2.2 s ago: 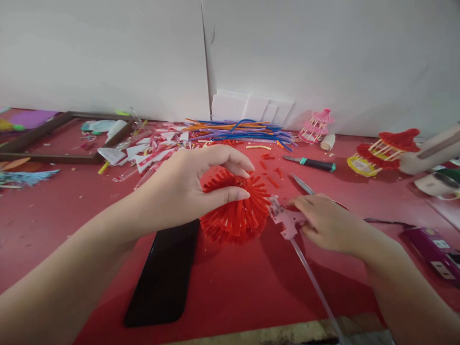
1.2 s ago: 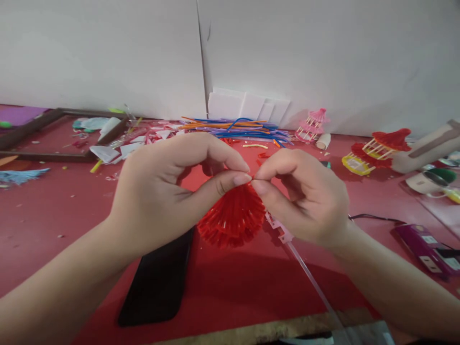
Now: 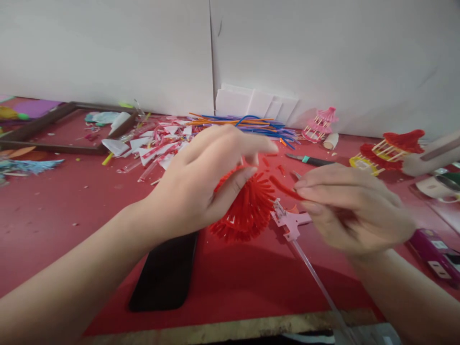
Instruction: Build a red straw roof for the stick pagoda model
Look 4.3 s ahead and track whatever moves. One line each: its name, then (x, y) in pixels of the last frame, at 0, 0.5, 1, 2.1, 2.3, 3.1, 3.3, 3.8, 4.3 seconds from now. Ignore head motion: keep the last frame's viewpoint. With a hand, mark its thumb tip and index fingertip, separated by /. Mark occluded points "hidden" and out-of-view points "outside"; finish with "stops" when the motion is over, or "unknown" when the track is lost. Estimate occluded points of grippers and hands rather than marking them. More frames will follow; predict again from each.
pink hot glue gun: (289, 221) (289, 221) (289, 221) (289, 221) (289, 221) (289, 221) (289, 221) (289, 221) (348, 232)
short red straw piece: hidden (274, 193) hidden (267, 204) (267, 205) (268, 207) hidden hidden hidden
left hand: (245, 172)/(279, 158) (252, 195)/(256, 169) (251, 192)/(253, 171) (254, 195)/(258, 171) (251, 190)/(253, 168) (257, 192)/(262, 173) (243, 188)/(271, 155) (240, 191)/(261, 169) (235, 187)/(258, 171)
right hand: (300, 205)/(297, 206) (286, 209)/(275, 211) (285, 208)/(275, 209) (276, 217)/(266, 223) (275, 213)/(266, 219) (275, 225)/(271, 221) (297, 209)/(299, 214) (307, 218)/(290, 207) (318, 233)/(308, 220)

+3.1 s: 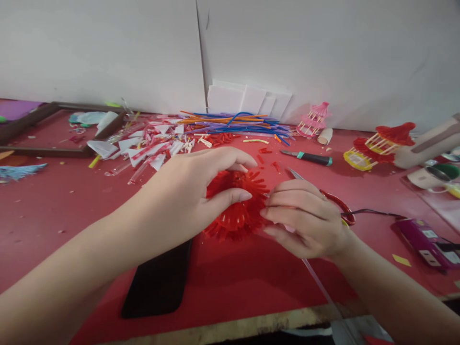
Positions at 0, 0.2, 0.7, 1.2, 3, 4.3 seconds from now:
pink hot glue gun: (288, 226) (288, 226) (288, 226) (343, 233) (318, 221) (281, 204)
left hand: (250, 191)/(254, 171) (236, 187)/(263, 153) (232, 190)/(254, 167) (227, 187)/(250, 169) (226, 187)/(239, 175) (232, 153)/(238, 145)
right hand: (270, 223)/(266, 219) (293, 206)/(295, 211) (303, 214)/(286, 204) (313, 230)/(304, 216) (312, 225)/(305, 217) (259, 139)/(257, 146)

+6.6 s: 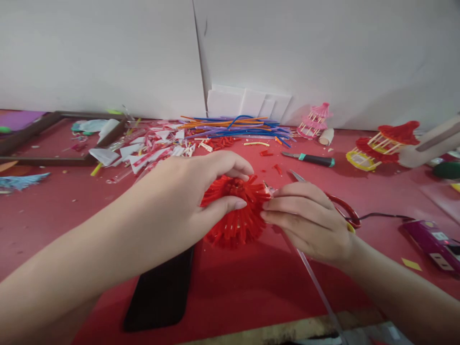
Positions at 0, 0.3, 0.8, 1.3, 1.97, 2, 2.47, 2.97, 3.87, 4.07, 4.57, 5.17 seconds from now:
pink hot glue gun: (272, 194) (272, 194) (272, 194) (272, 194) (272, 194) (272, 194) (272, 194) (272, 194) (331, 251) (323, 242) stops
pagoda model with red straw roof: (234, 211) (236, 210) (247, 210) (250, 211) (250, 211) (250, 211) (251, 212) (239, 210) (232, 211) stops
left hand: (239, 194)/(249, 179) (236, 192)/(249, 184) (248, 200)/(258, 191) (248, 196)/(257, 191) (246, 196)/(256, 191) (246, 195)/(256, 192) (247, 193)/(260, 196) (241, 191)/(260, 175) (236, 196)/(239, 188) stops
right hand: (275, 215)/(262, 220) (271, 217)/(262, 218) (271, 215)/(260, 219) (274, 209)/(259, 216) (275, 219)/(265, 220) (275, 223)/(266, 221) (275, 211)/(262, 218) (296, 206)/(285, 186) (310, 244)/(303, 238) (310, 241)/(303, 232) (313, 244)/(308, 236) (315, 240)/(313, 242)

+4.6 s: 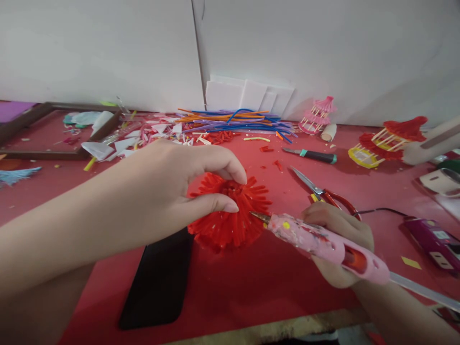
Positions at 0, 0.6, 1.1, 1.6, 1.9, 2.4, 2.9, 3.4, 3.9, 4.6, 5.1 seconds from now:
pink hot glue gun: (323, 245) (328, 247) (289, 205) (293, 207) stops
pagoda model with red straw roof: (229, 211) (229, 210) (229, 212) (229, 213) (229, 213) (229, 213) (229, 213) (229, 213) (234, 214) (234, 220) (234, 220)
short red straw piece: (267, 149) (267, 149) (267, 149) (266, 149) (261, 135) (254, 163) (257, 175) (279, 191) hidden (280, 195) (279, 192)
left hand: (233, 193)/(237, 186) (235, 194)/(237, 186) (231, 198)/(241, 190) (241, 176)/(245, 176) (232, 153)/(235, 144) (231, 160)/(243, 161) (239, 163)/(244, 174) (245, 167)/(256, 157) (240, 206)/(242, 164) (265, 195)/(265, 199) (263, 187)/(259, 210)
right hand: (314, 243)/(308, 235) (315, 239)/(314, 241) (313, 213)/(295, 197) (266, 149)/(268, 145) (264, 143)/(264, 144) (257, 170)/(260, 163) (266, 182)/(265, 198) (290, 195)/(291, 202) (292, 214)/(288, 222) (285, 203)/(288, 197) (280, 196)/(277, 204)

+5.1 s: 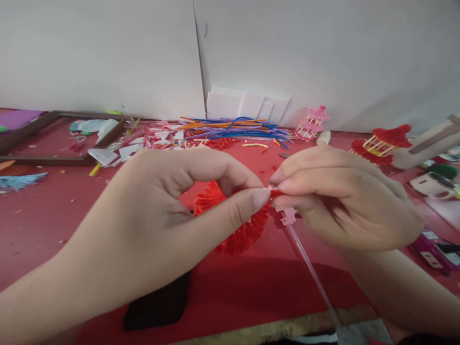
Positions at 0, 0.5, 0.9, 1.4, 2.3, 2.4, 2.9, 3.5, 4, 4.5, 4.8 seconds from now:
short red straw piece: (275, 193) (274, 182) (269, 201) (273, 205) (268, 190) (270, 194) (265, 181) (265, 208) (278, 203) (272, 203) (263, 213)
left hand: (261, 189)/(258, 209) (257, 183)/(253, 201) (250, 197)/(240, 205) (253, 204)/(261, 220) (256, 184)/(264, 190) (251, 185)/(260, 193) (245, 179)/(249, 189) (239, 183)/(259, 201) (230, 181)/(248, 197) (236, 179)/(249, 197) (239, 198)/(256, 171)
right hand: (276, 196)/(273, 202) (280, 184)/(273, 185) (291, 190)/(274, 221) (277, 192)/(272, 201) (267, 194)/(275, 181) (268, 194)/(276, 184) (270, 190)/(263, 188) (281, 207)/(277, 220) (290, 208)/(305, 183) (276, 210)/(285, 209) (289, 218)/(280, 222)

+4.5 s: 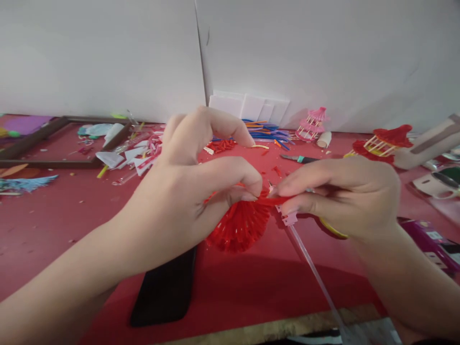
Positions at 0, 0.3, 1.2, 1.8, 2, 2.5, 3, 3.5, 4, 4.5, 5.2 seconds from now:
pagoda model with red straw roof: (237, 219) (237, 219) (234, 212) (234, 212) (234, 212) (234, 212) (233, 212) (233, 212) (233, 212) (247, 208) (236, 210)
short red straw piece: (272, 201) (269, 210) (259, 213) (259, 218) (257, 217) (256, 219) (255, 219) (255, 220) (255, 220) hidden hidden
left hand: (238, 179)/(250, 196) (241, 197)/(257, 171) (225, 194)/(256, 188) (230, 194)/(252, 189) (230, 194)/(251, 190) (229, 191)/(252, 189) (226, 194)/(252, 190) (227, 193)/(251, 190) (228, 194)/(250, 190) (260, 221)/(260, 233) (227, 201)/(257, 181)
right hand: (277, 208)/(285, 207) (290, 216)/(281, 220) (276, 221)/(274, 228) (281, 231)/(270, 229) (276, 229)/(270, 224) (270, 228)/(266, 226) (266, 229)/(262, 228) (267, 235)/(263, 229) (269, 228)/(265, 231) (268, 230)/(268, 235) (280, 221)/(280, 218)

